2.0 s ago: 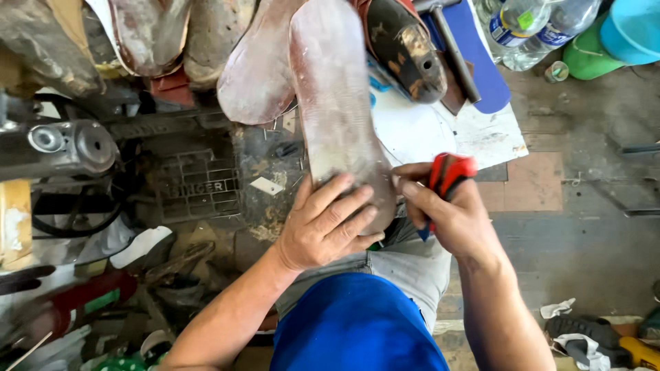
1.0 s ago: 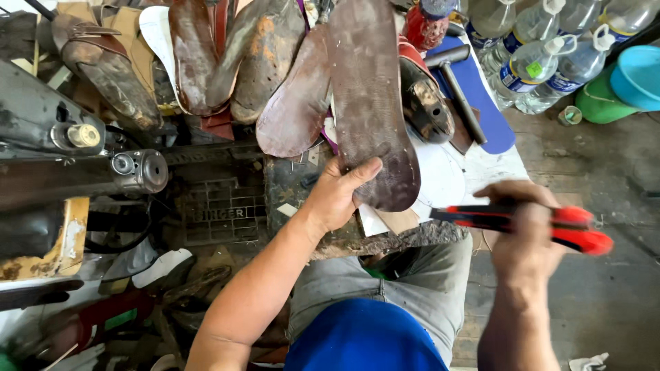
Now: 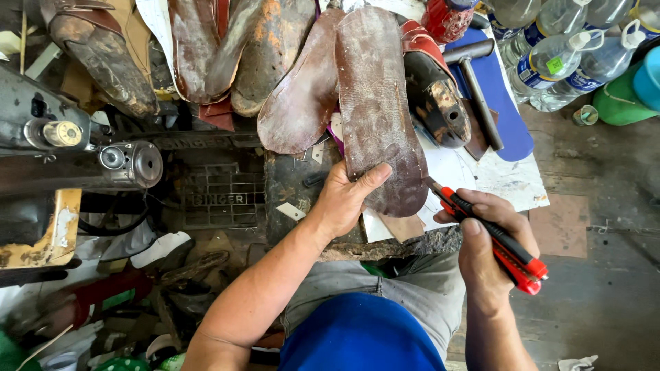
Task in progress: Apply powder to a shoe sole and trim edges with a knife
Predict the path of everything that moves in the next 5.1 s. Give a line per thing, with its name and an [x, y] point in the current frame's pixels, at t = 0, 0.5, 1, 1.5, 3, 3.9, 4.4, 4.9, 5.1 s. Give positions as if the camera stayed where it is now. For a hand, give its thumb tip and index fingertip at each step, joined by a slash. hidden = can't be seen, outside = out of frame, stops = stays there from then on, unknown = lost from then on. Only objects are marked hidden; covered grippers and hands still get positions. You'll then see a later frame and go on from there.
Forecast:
brown leather shoe sole: [377, 111] [396, 110] [402, 122] [397, 123] [384, 116] [373, 110] [386, 115] [399, 120] [393, 118]
red and black utility knife: [488, 233] [497, 222] [544, 237] [501, 218] [575, 254] [507, 231] [512, 224] [514, 222] [519, 240]
left hand: [385, 170]/[390, 154] [392, 179]/[398, 164] [398, 179]/[404, 170] [396, 180]/[401, 174] [389, 177]/[394, 167] [387, 176]/[392, 167] [395, 184]/[397, 171] [397, 186]/[401, 178] [393, 179]/[396, 173]
right hand: [473, 224]/[482, 213] [468, 203]/[465, 198] [530, 216]/[533, 207] [492, 202]/[492, 199] [525, 229]/[583, 218] [474, 217]/[491, 208] [480, 210]/[490, 200] [475, 203]/[482, 200] [485, 214]/[495, 218]

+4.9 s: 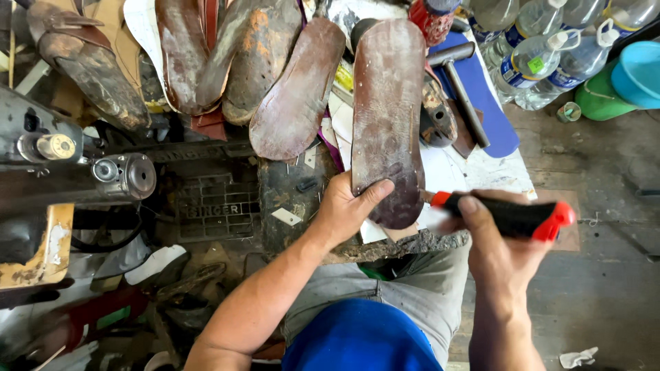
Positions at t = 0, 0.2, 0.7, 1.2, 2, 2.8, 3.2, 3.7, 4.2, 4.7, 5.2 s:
brown leather shoe sole: [388, 122] [382, 119] [388, 119] [392, 120] [408, 127] [358, 214] [370, 209] [376, 214] [375, 217] [385, 212] [387, 218]
red and black utility knife: [503, 214] [509, 232] [505, 214] [505, 212] [506, 226] [585, 271] [516, 250] [484, 244] [470, 271] stops
left hand: [389, 185]/[393, 178] [385, 179]/[388, 173] [385, 184]/[390, 180] [387, 186]/[394, 174] [389, 189]/[393, 178] [359, 170]/[367, 160] [382, 163]/[378, 143] [350, 234]/[391, 212] [361, 236]/[376, 229] [362, 220]/[375, 220] [364, 251]/[384, 230]
right hand: [466, 198]/[472, 195] [475, 208]/[485, 212] [479, 201]/[491, 194] [473, 197]/[484, 192] [468, 205]/[479, 205] [547, 249]/[577, 232] [501, 245]/[500, 220] [460, 232]/[464, 216] [448, 252]/[460, 245] [451, 250]/[458, 243] [445, 247]/[458, 245]

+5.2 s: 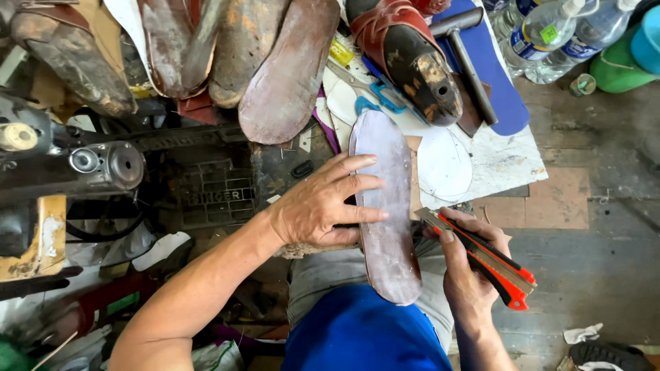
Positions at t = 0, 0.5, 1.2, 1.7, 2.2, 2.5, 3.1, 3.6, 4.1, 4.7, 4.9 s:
red and black utility knife: [480, 256] [524, 224] [479, 162] [475, 166] [466, 176] [467, 176] [465, 184] [462, 193] [459, 200] [486, 184] [478, 173]
left hand: [364, 238]/[385, 216] [363, 234]/[397, 194] [377, 228]/[399, 189] [382, 226]/[401, 187] [371, 195]/[405, 180] stops
right hand: [449, 232]/[463, 230] [477, 198]/[501, 189] [447, 148]/[448, 140] [440, 151]/[445, 141] [431, 161]/[435, 152] [433, 162]/[437, 151] [434, 166]/[437, 159] [433, 172]/[436, 163] [431, 178]/[437, 169] [457, 162]/[463, 155] [445, 157]/[451, 148]

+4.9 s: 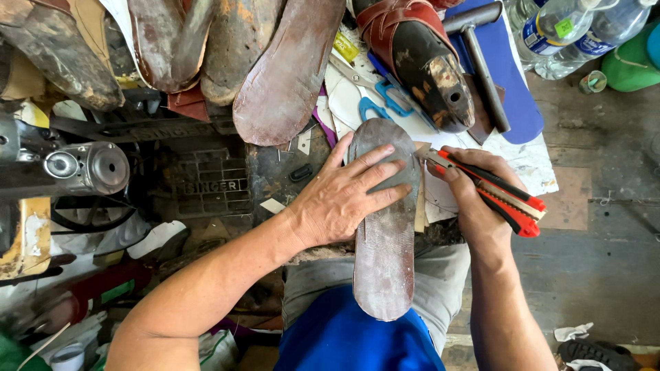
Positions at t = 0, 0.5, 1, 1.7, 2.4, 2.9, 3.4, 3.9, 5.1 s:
red and black utility knife: [485, 188] [479, 186] [477, 192] [500, 214] [480, 184] [483, 189] [490, 215] [484, 212] [458, 242]
left hand: [374, 204]/[408, 188] [373, 204]/[407, 187] [370, 198]/[406, 187] [369, 201]/[409, 188] [374, 202]/[407, 187] [371, 202]/[406, 187] [372, 202]/[407, 187] [374, 204]/[402, 187] [377, 203]/[398, 199]
right hand: [450, 169]/[457, 160] [444, 168]/[449, 159] [439, 175]/[442, 164] [456, 178]/[462, 174] [446, 165]/[452, 158] [434, 169]/[442, 163] [458, 187]/[466, 183] [456, 189]/[460, 181] [435, 209]/[441, 201]

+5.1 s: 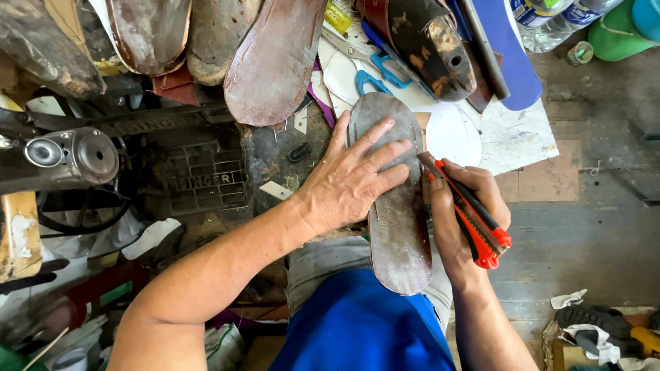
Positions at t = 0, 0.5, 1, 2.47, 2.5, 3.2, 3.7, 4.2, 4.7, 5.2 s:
brown leather shoe sole: [395, 196] [395, 196] [394, 194] [394, 194] [394, 196] [394, 195] [394, 195] [394, 197] [386, 142] [395, 141]
red and black utility knife: [466, 209] [469, 216] [479, 190] [482, 198] [481, 197] [478, 192] [470, 192] [481, 202] [514, 208] [506, 177]
left hand: [381, 178]/[401, 173] [379, 178]/[402, 172] [381, 178]/[399, 174] [378, 180]/[401, 174] [378, 181]/[401, 173] [380, 180]/[400, 174] [380, 182]/[401, 174] [376, 179]/[402, 174] [369, 133]/[405, 120] [371, 130]/[412, 132]
right hand: [441, 178]/[447, 170] [444, 181]/[450, 178] [454, 162]/[460, 157] [454, 168]/[459, 162] [455, 167]/[460, 161] [452, 167]/[458, 160] [440, 162]/[442, 158] [448, 174]/[453, 170] [494, 182]/[499, 170] [486, 154]/[492, 142]

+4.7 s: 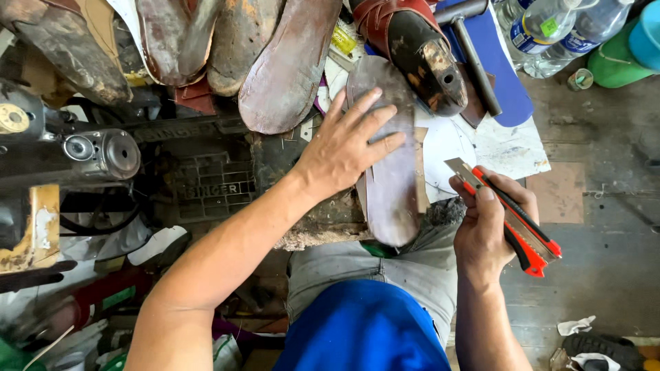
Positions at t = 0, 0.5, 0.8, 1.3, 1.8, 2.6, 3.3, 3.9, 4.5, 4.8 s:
red and black utility knife: [505, 216] [499, 188] [497, 187] [483, 175] [472, 170] [456, 182] [459, 195] [463, 214] [467, 223] [483, 192]
left hand: [371, 144]/[404, 133] [372, 141]/[411, 144] [352, 159]/[409, 144] [394, 244]/[409, 183] [380, 238]/[404, 181] [386, 211]/[402, 183] [400, 215]/[400, 185] [386, 205]/[402, 182] stops
right hand: [486, 191]/[491, 180] [479, 166]/[486, 156] [478, 164]/[484, 156] [456, 151]/[460, 145] [446, 149]/[450, 142] [424, 156]/[434, 148] [429, 169]/[437, 160] [430, 186]/[440, 177] [432, 200]/[441, 190] [450, 165]/[460, 158]

